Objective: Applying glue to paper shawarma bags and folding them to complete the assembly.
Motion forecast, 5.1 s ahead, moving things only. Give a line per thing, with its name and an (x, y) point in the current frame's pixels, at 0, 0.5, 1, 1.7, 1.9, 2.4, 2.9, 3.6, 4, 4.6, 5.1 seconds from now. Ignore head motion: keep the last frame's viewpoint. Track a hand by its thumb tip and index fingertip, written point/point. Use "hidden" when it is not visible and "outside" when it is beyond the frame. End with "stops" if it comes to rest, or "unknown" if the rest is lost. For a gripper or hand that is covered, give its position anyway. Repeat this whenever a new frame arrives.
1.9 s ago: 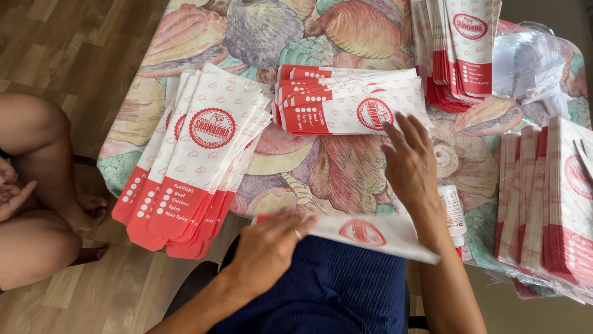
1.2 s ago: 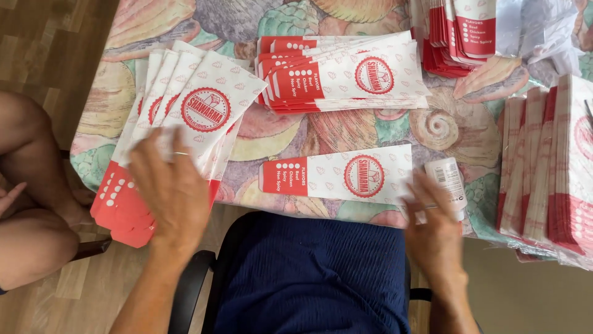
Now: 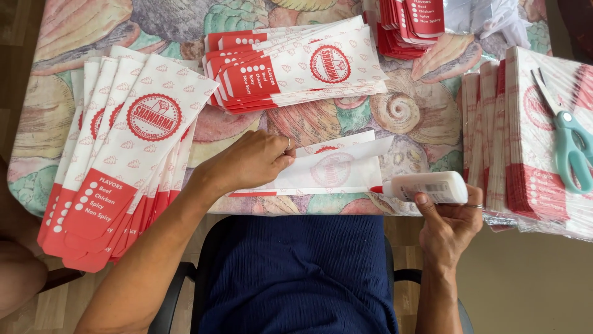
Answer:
white glue bottle with red tip: (426, 188) (334, 191) (288, 181) (407, 165) (411, 170) (411, 170) (411, 170) (411, 170) (411, 170) (412, 168) (465, 188)
red and white shawarma bag: (310, 169) (310, 168) (312, 163) (306, 169) (305, 170) (304, 170) (306, 171) (301, 180) (153, 146) (124, 155) (124, 155)
red and white shawarma bag: (305, 71) (305, 71) (305, 71) (305, 71) (305, 71) (305, 71) (305, 71) (305, 71) (313, 111) (311, 171) (312, 171)
left hand: (291, 159)/(287, 160) (291, 152)/(286, 156) (295, 153)/(291, 156) (288, 193)/(301, 180) (298, 199)/(302, 183) (278, 220)/(261, 171) (295, 191)/(277, 149) (278, 215)/(273, 186) (126, 166)/(117, 172) (288, 195)/(289, 178) (295, 176)/(289, 181)
right hand: (421, 195)/(449, 192) (331, 200)/(354, 187) (291, 191)/(315, 171) (416, 156)/(425, 141) (334, 181)/(327, 158) (322, 185)/(323, 147) (322, 188)/(325, 146) (341, 103)/(348, 77) (345, 119)/(327, 117) (412, 173)/(440, 151) (464, 195)/(489, 186)

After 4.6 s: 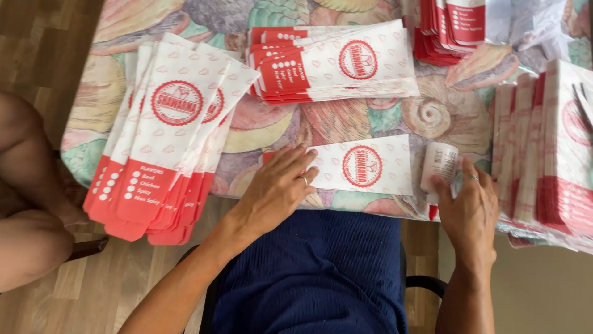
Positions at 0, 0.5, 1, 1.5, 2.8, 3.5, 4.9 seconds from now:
white glue bottle with red tip: (438, 173) (492, 196) (454, 196) (352, 187) (441, 183) stops
red and white shawarma bag: (337, 167) (338, 167) (341, 170) (342, 163) (334, 166) (335, 166) (161, 136)
red and white shawarma bag: (332, 67) (332, 67) (332, 67) (332, 67) (332, 67) (332, 67) (330, 167)
left hand: (312, 188)/(315, 171) (321, 170)/(315, 175) (323, 156)/(314, 160) (327, 152)/(320, 155) (324, 179)/(330, 162) (331, 184)/(330, 150) (142, 160)/(125, 134)
right hand: (437, 178)/(468, 159) (491, 204)/(517, 197) (451, 199)/(476, 198) (348, 193)/(372, 184) (352, 171)/(354, 143) (342, 184)/(351, 139) (352, 190)/(347, 176)

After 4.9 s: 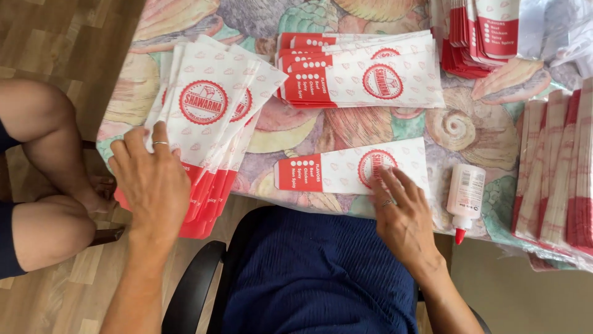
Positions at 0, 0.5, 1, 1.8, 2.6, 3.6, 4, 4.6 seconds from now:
white glue bottle with red tip: (465, 197) (465, 194) (499, 204) (370, 190) (462, 189) stops
left hand: (173, 153)/(160, 127) (336, 187)/(345, 176) (343, 171)/(334, 171) (346, 151)/(336, 157) (345, 193)/(351, 176) (345, 186)/(347, 155) (291, 185)/(295, 148) (344, 206)/(341, 158)
right hand: (374, 196)/(370, 182) (460, 196)/(493, 179) (492, 209)/(527, 215) (361, 197)/(389, 185) (467, 180)/(477, 185) (364, 181)/(368, 141) (354, 191)/(365, 142) (378, 186)/(412, 139)

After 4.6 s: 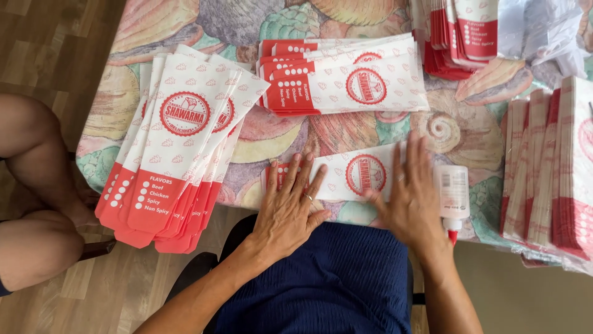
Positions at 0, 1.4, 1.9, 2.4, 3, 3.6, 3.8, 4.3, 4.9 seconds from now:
white glue bottle with red tip: (452, 197) (452, 197) (493, 207) (469, 207) (352, 193) (431, 184) (450, 196) stops
red and white shawarma bag: (341, 177) (176, 147) stops
red and white shawarma bag: (342, 90) (339, 173) (338, 173) (343, 173) (343, 169) (344, 173) (342, 173) stops
left hand: (331, 214)/(325, 166) (305, 191)/(310, 178) (320, 185)/(318, 184) (318, 165)/(311, 171) (323, 156)/(316, 160) (331, 186)/(321, 182) (326, 184)/(330, 172) (330, 189)/(334, 168) (338, 216)/(312, 160)
right hand: (363, 193)/(395, 144) (441, 194)/(446, 176) (490, 214)/(503, 203) (469, 211)/(489, 215) (355, 201)/(374, 189) (448, 186)/(453, 165) (465, 185)/(476, 181) (347, 185)/(352, 152) (338, 198)/(350, 150)

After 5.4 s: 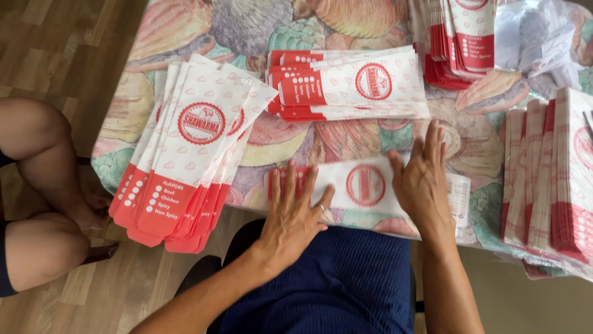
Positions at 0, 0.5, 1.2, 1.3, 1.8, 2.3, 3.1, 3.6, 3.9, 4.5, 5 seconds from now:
white glue bottle with red tip: (459, 203) (459, 203) (459, 203) (459, 203) (459, 203) (459, 203) (459, 203) (451, 207) (484, 208) (507, 213) (480, 206)
red and white shawarma bag: (342, 185) (203, 142) (180, 154) stops
red and white shawarma bag: (350, 84) (352, 96) (344, 172) stops
left hand: (324, 227)/(332, 188) (171, 155)/(149, 131) (326, 191)/(327, 183) (328, 193)/(326, 188) (308, 193)/(308, 189) (309, 194)/(309, 188) (306, 194)/(316, 186) (301, 188)/(313, 183) (304, 191)/(308, 191) (314, 187)/(305, 183) (313, 171)/(307, 174)
right hand: (390, 148)/(418, 139) (368, 119)/(362, 107) (446, 202)/(476, 184) (444, 206)/(476, 189) (395, 198)/(391, 195) (396, 196)/(391, 195) (441, 196)/(450, 181) (446, 199)/(455, 199) (491, 211)/(511, 209) (510, 218)/(537, 222) (480, 208)/(506, 210)

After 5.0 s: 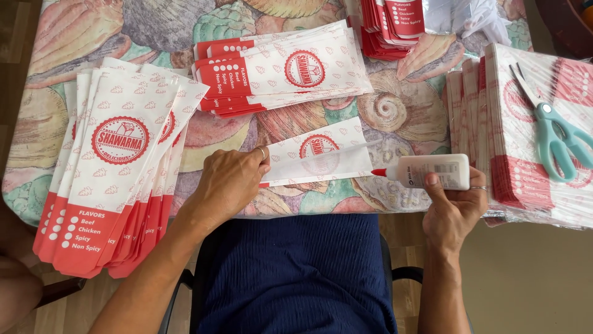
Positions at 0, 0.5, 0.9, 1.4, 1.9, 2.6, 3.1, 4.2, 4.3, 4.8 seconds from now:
white glue bottle with red tip: (428, 173) (366, 175) (277, 179) (407, 162) (406, 172) stops
red and white shawarma bag: (296, 158) (296, 158) (299, 155) (296, 159) (295, 160) (294, 159) (294, 161) (293, 160) (293, 163) (147, 144)
red and white shawarma bag: (279, 73) (279, 73) (279, 73) (279, 73) (279, 73) (279, 73) (279, 73) (279, 73) (279, 73) (302, 110)
left hand: (263, 164)/(258, 168) (261, 156)/(254, 158) (265, 150)/(257, 152) (255, 184)/(264, 182) (266, 188)/(272, 183) (272, 199)/(272, 185) (255, 212)/(260, 186) (300, 220)/(278, 158) (301, 223)/(279, 173) (118, 163)/(83, 127)
right hand: (430, 174)/(454, 171) (371, 176)/(392, 166) (290, 180)/(309, 163) (422, 146)/(429, 145) (348, 176)/(343, 176) (348, 172)/(345, 169) (320, 173)/(329, 129) (342, 123)/(353, 95) (335, 104)/(334, 80) (347, 122)/(329, 120)

